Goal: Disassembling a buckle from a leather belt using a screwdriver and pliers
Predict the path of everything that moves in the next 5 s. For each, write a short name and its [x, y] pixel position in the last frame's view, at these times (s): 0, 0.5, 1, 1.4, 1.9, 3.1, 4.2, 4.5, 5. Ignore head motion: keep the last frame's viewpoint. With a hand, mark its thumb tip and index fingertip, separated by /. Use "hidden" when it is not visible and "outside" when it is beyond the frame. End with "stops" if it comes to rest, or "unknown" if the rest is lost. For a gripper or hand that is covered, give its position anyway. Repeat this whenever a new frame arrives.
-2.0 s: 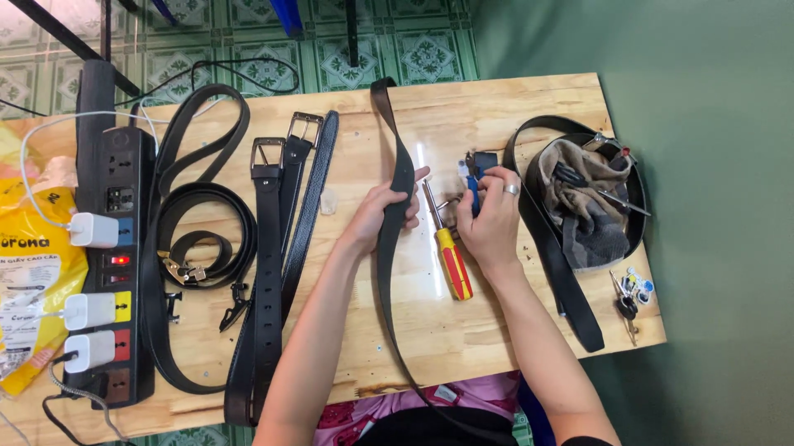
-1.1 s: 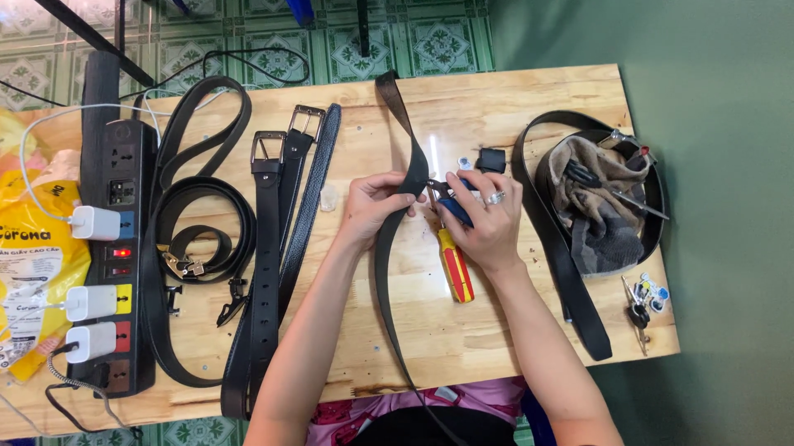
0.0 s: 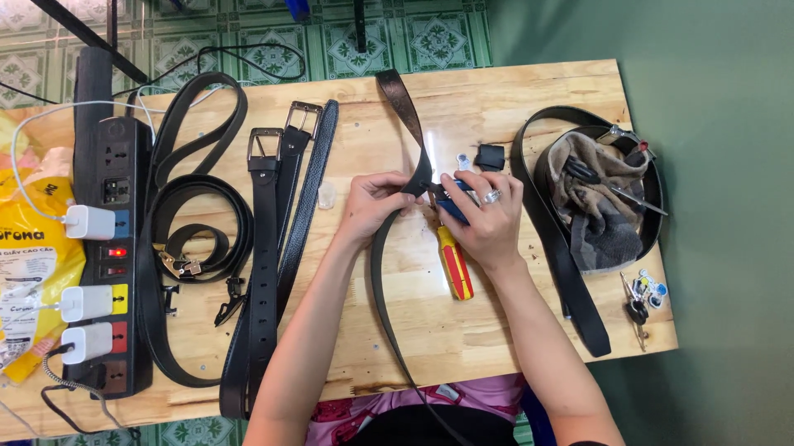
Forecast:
black leather belt strap with embossed pattern: [378, 242] [376, 240] [380, 241] [382, 241] [410, 240] stops

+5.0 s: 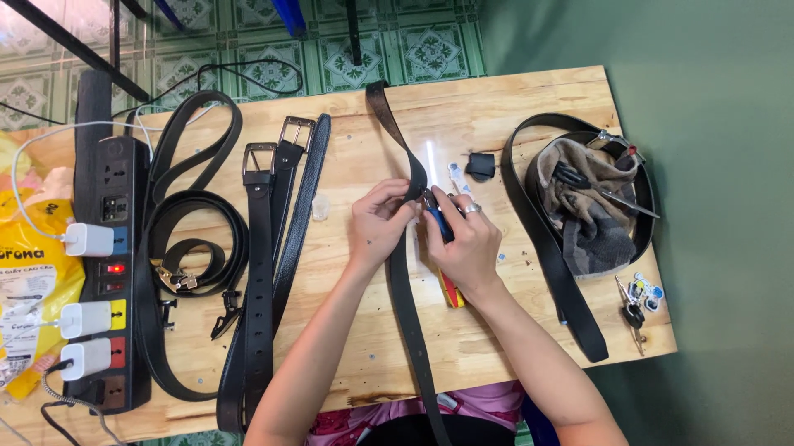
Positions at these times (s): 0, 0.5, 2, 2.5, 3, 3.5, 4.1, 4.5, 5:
black leather belt strap with embossed pattern: [397, 250] [389, 248] [371, 244] [371, 245] [371, 244] [370, 246] [377, 246] [387, 249] [391, 249]
left hand: [417, 204]/[418, 188] [409, 201]/[410, 186] [402, 191]/[407, 195] [402, 195]/[407, 198] [403, 192]/[406, 194] [406, 197]/[409, 193] [409, 197]/[411, 191] [423, 206]/[417, 186] [423, 205]/[416, 184]

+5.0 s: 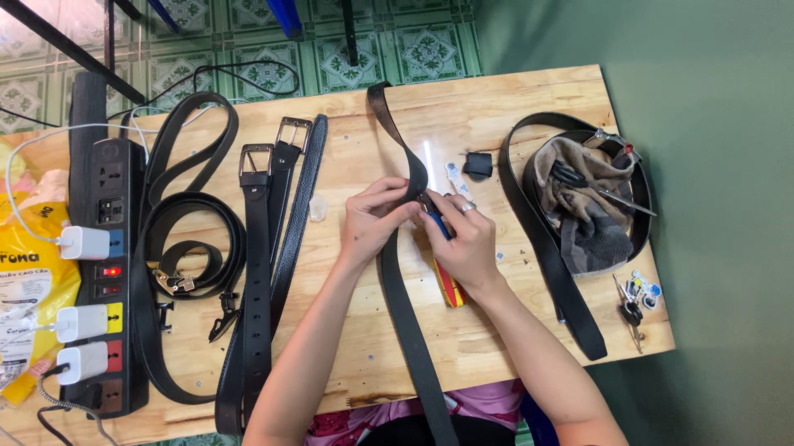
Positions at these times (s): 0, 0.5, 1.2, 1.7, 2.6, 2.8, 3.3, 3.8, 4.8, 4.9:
black leather belt strap with embossed pattern: [390, 249] [391, 247] [398, 248] [401, 249] [404, 251] [408, 253] [406, 248] [399, 248] stops
blue-handled pliers: [435, 216] [436, 217] [437, 216] [438, 217] [437, 218] [439, 219] [451, 216] [445, 214] [450, 211] [451, 211]
left hand: [421, 205]/[413, 184] [416, 200]/[409, 182] [411, 194]/[412, 180] [416, 200]/[416, 187] [416, 200]/[413, 187] [416, 204]/[415, 192] [409, 194]/[413, 182] stops
right hand: [425, 213]/[428, 194] [424, 211]/[429, 192] [423, 210]/[428, 191] [425, 210]/[428, 192] [423, 209]/[426, 192] [428, 211]/[424, 194] [440, 208]/[431, 195] [426, 207]/[436, 185] [433, 207]/[440, 188] [432, 206]/[442, 185]

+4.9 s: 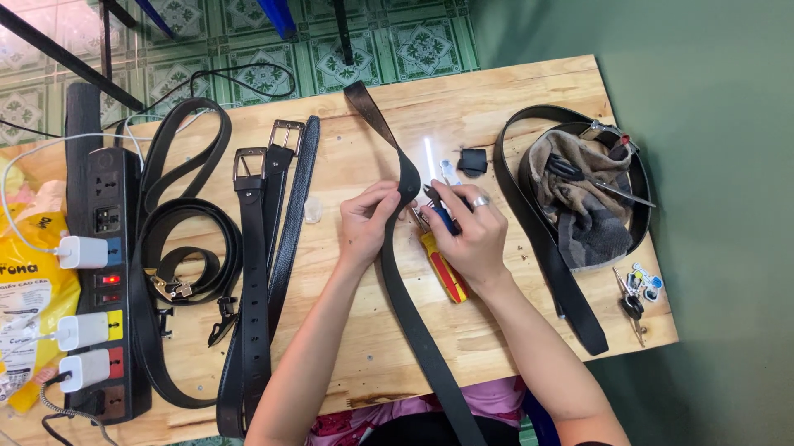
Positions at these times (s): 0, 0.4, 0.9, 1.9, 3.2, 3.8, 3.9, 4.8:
black leather belt strap with embossed pattern: [387, 247] [374, 243] [370, 245] [373, 244] [374, 245] [383, 242] stops
left hand: [397, 191]/[408, 196] [393, 189]/[401, 205] [393, 193]/[399, 207] [387, 187]/[397, 197] [393, 189]/[402, 199] [397, 191]/[398, 178] [387, 189]/[388, 175] [383, 190]/[387, 176]
right hand: [424, 205]/[433, 183] [414, 211]/[421, 191] [416, 210]/[420, 191] [413, 217]/[414, 197] [415, 209]/[427, 194] [412, 208]/[426, 193] [413, 209]/[425, 193] [436, 195]/[446, 184]

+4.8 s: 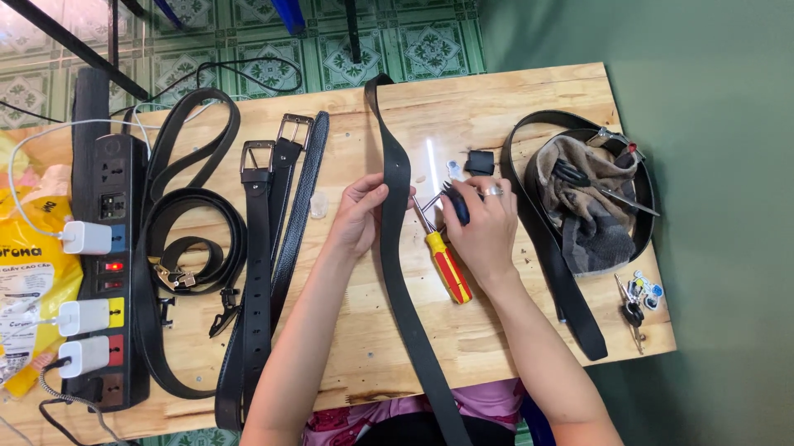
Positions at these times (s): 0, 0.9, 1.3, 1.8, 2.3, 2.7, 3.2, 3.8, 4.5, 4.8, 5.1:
black leather belt strap with embossed pattern: [390, 240] [385, 237] [394, 242] [398, 238] [388, 241] [373, 239] [368, 241] stops
blue-handled pliers: [457, 203] [478, 199] stops
yellow and red screwdriver: [440, 254] [446, 236] [442, 241] [441, 245] [441, 243] [432, 229] [418, 219] [418, 204] [421, 209] stops
left hand: [391, 188]/[395, 174] [384, 181]/[382, 157] [402, 186]/[378, 159] [392, 183]/[377, 154] [390, 180]/[380, 152] [374, 171]/[363, 146] [376, 171]/[370, 149] [370, 166]/[373, 158] [369, 171]/[371, 149] stops
right hand: [444, 195]/[454, 185] [430, 221]/[426, 191] [432, 219]/[433, 190] [431, 217]/[424, 193] [429, 220]/[413, 197] [440, 244]/[402, 194] [429, 246]/[411, 207] [434, 211]/[428, 224] [429, 216]/[424, 204] [419, 224]/[420, 202] [427, 218]/[415, 209]

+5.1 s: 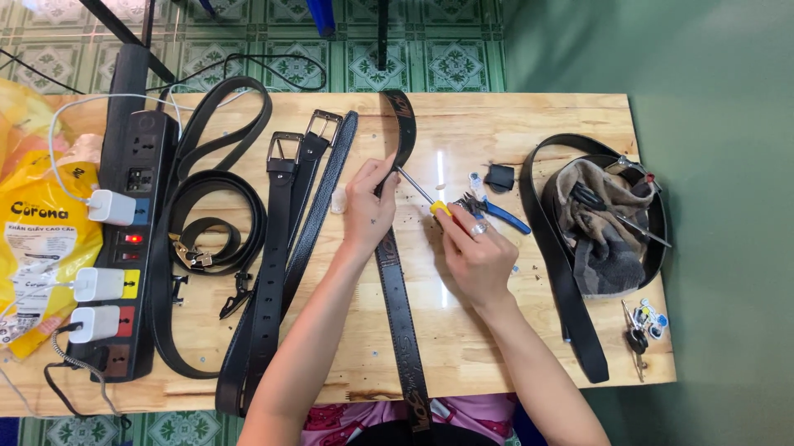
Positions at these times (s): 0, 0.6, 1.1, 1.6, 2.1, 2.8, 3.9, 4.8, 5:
left hand: [393, 175]/[401, 151] [391, 174]/[400, 150] [392, 174]/[400, 150] [391, 174]/[397, 150] [382, 169]/[383, 143] [383, 171]/[385, 146] stops
right hand: [449, 224]/[438, 214] [433, 232]/[439, 209] [436, 229]/[442, 204] [438, 228]/[452, 199] [441, 225]/[462, 206] [458, 215]/[471, 195] [458, 216]/[458, 204] [458, 218]/[460, 201] [470, 212]/[462, 203]

